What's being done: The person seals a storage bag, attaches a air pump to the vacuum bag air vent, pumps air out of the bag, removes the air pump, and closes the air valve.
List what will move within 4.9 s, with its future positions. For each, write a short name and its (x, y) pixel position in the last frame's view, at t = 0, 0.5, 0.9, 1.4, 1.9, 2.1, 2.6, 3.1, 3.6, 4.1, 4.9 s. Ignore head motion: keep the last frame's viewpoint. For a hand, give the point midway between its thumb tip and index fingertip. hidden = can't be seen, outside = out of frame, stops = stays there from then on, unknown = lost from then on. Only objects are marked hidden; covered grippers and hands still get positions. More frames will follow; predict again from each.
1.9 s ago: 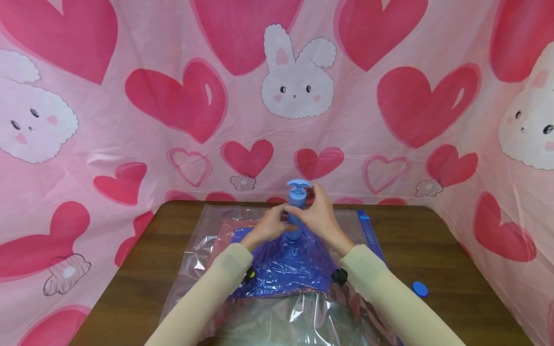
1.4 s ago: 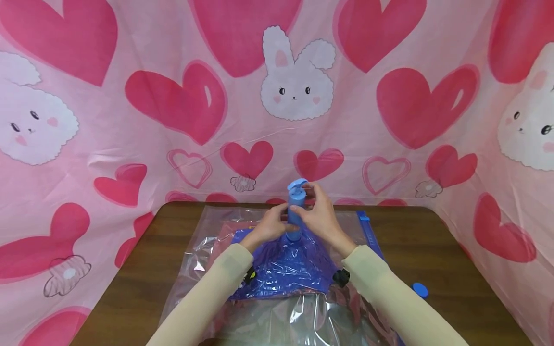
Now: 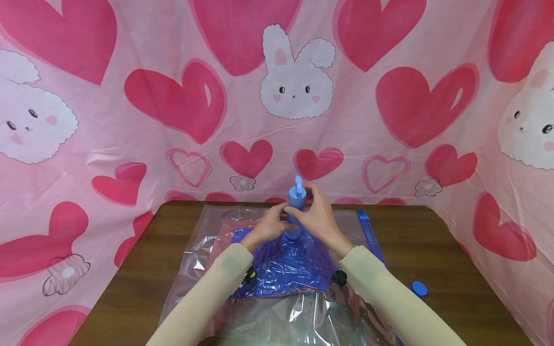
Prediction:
left hand: (298, 218) (298, 218) (297, 218) (298, 218) (297, 218) (297, 219) (297, 217) (297, 219) (297, 218) (297, 218) (263, 218)

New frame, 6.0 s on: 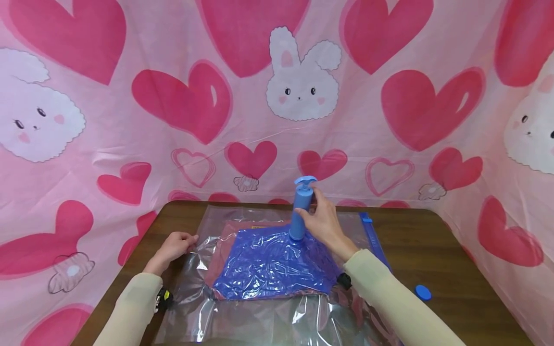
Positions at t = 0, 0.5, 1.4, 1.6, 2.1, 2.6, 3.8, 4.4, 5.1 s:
light blue hand air pump: (300, 210) (301, 210) (312, 212) (315, 213) (324, 215) (334, 214) (353, 217) (365, 217) (376, 217)
right hand: (301, 200) (302, 200) (313, 204) (316, 204) (327, 205) (338, 205) (359, 207) (370, 210) (384, 212)

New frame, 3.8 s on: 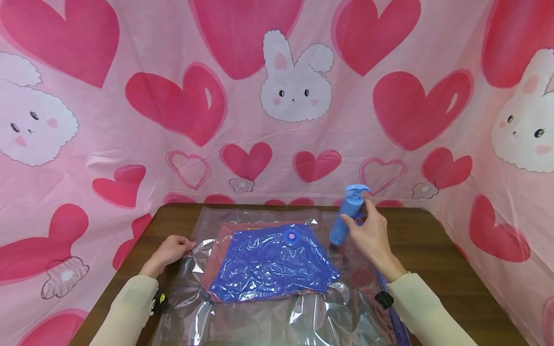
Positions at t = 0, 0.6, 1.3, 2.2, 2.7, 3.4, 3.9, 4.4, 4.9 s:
light blue hand air pump: (347, 216) (359, 216) (370, 217) (385, 218) (398, 218) (411, 220) stops
right hand: (354, 207) (364, 209) (378, 211) (391, 212) (405, 213) (419, 213) (422, 212) (421, 212) (419, 231)

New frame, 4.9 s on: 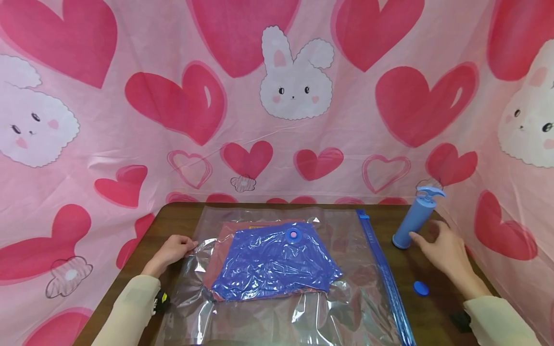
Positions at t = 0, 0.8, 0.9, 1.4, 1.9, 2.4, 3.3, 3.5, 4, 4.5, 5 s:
round blue valve cap: (421, 288) (418, 287) (418, 287) (418, 289) (416, 288) (415, 280) (396, 262) (391, 259) (378, 254) (363, 249) (349, 243)
right hand: (423, 229) (413, 289) (414, 290) (418, 295) (418, 292) (418, 284) (397, 264) (392, 262) (379, 257) (363, 252) (349, 246)

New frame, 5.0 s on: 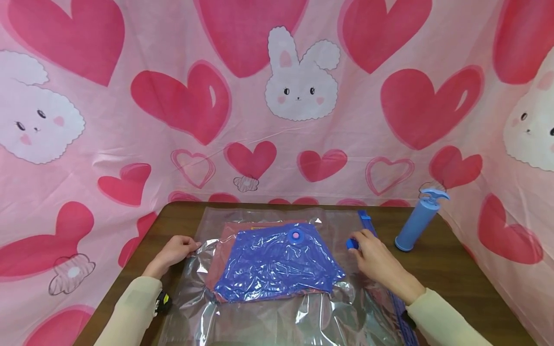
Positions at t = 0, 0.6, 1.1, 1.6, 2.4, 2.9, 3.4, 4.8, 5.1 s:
round blue valve cap: (352, 244) (334, 241) (314, 236) (296, 234) stops
right hand: (352, 247) (332, 243) (312, 239) (296, 238) stops

